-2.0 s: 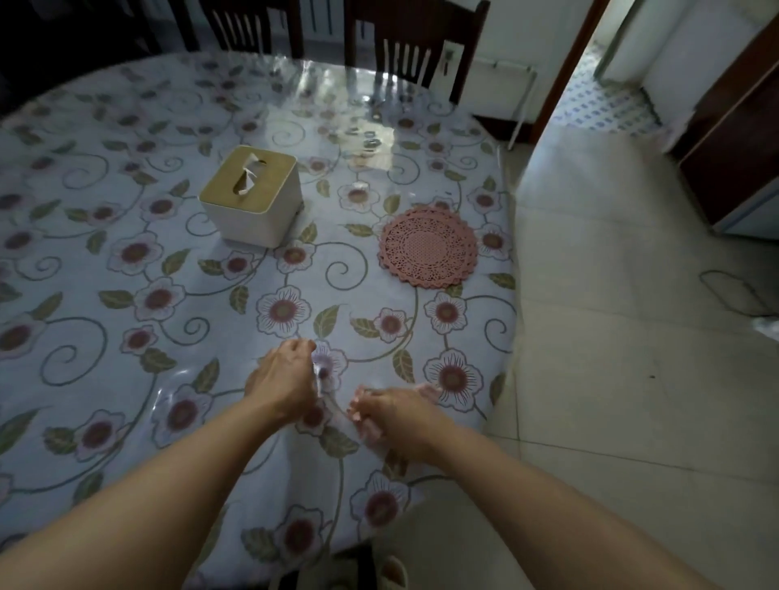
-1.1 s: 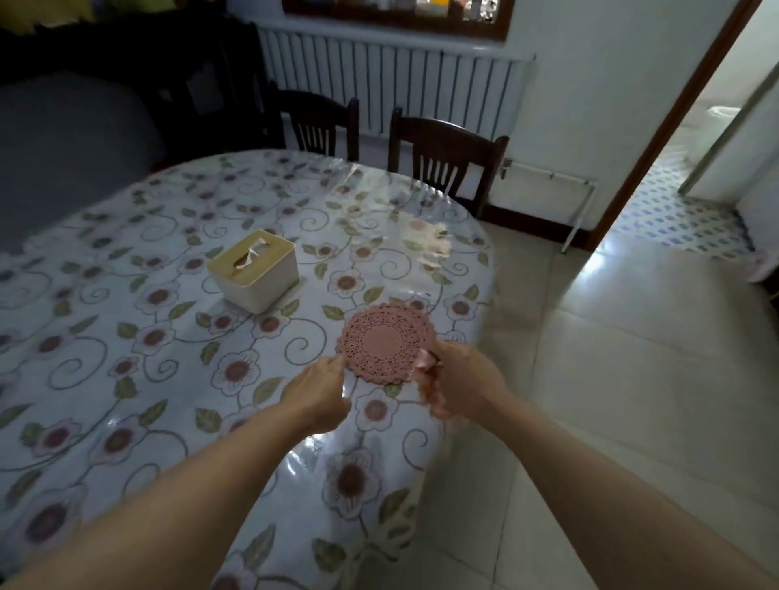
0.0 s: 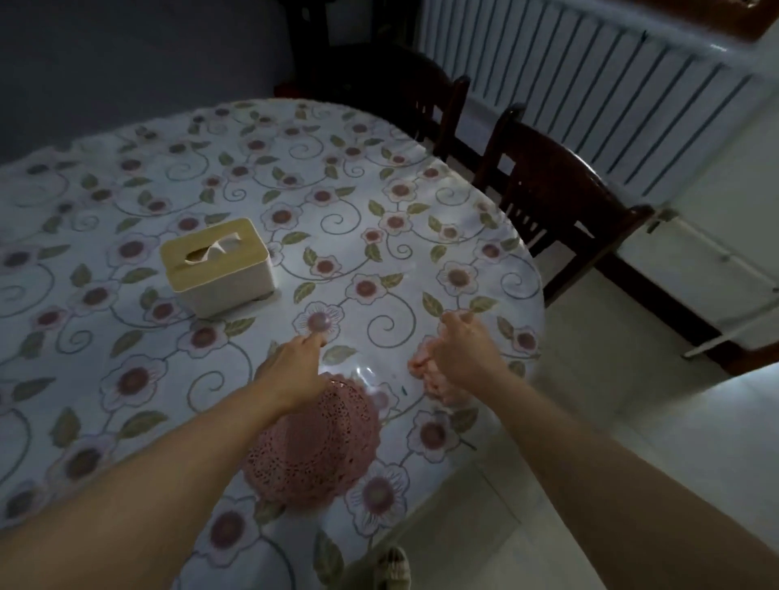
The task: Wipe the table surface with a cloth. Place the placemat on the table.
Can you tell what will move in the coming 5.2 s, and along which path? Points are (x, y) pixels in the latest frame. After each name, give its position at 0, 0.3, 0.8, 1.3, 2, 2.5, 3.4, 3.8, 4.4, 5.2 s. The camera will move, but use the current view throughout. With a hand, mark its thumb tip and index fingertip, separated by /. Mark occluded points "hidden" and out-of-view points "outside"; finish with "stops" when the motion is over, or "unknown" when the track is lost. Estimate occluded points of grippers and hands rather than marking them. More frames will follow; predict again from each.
round pink lace placemat: (313, 440) (313, 440) (316, 439) (298, 408) (97, 404) outside (60, 394) (83, 415) stops
left hand: (339, 372)/(325, 338) (287, 406)/(276, 376) (268, 440)/(248, 438) (260, 427)/(223, 408) (8, 475)/(61, 432) outside outside outside outside outside
right hand: (435, 340)/(443, 319) (365, 385)/(376, 362) (335, 420)/(360, 406) (317, 384)/(300, 371) (124, 346)/(141, 309) outside (96, 372)/(72, 359) (87, 410)/(123, 356) outside outside

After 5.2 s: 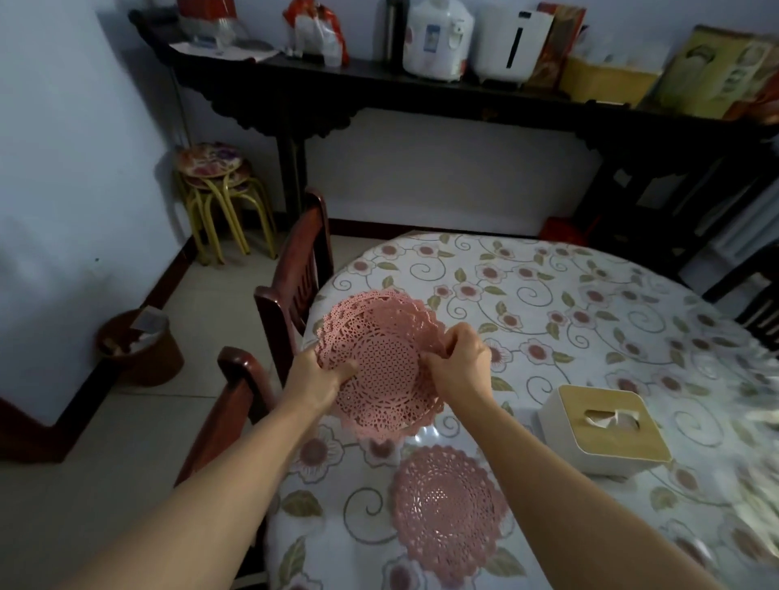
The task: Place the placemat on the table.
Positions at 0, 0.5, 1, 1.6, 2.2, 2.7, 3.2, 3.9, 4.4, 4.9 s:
round pink lace placemat: (383, 362) (430, 336) (429, 317) (420, 328) stops
round pink lace placemat: hidden (360, 340) (335, 334) (375, 340) (521, 437) outside outside outside outside outside
left hand: (360, 357)/(353, 346) (358, 321)/(358, 321) (327, 314)/(325, 313) (366, 319)/(356, 319) (501, 445)/(451, 414) outside outside outside outside outside
right hand: (433, 358)/(444, 348) (474, 331)/(463, 319) (463, 327)/(454, 313) (428, 321)/(450, 316) (593, 491)/(624, 470) outside outside outside outside outside

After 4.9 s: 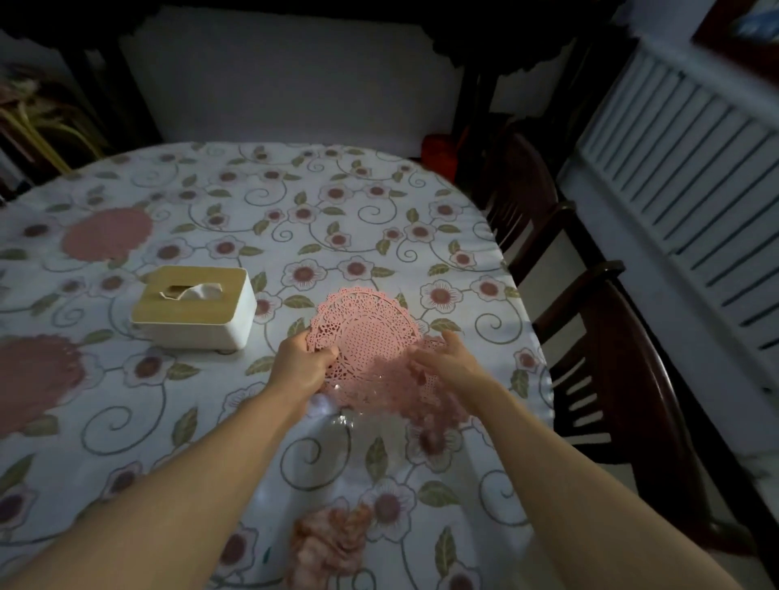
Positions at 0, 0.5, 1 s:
round pink lace placemat: (365, 346) (382, 292) (417, 231)
left hand: (338, 345)/(324, 329) (345, 297)/(318, 279) (365, 244)/(366, 234)
right hand: (403, 347)/(441, 330) (429, 297)/(430, 267) (452, 234)/(444, 220)

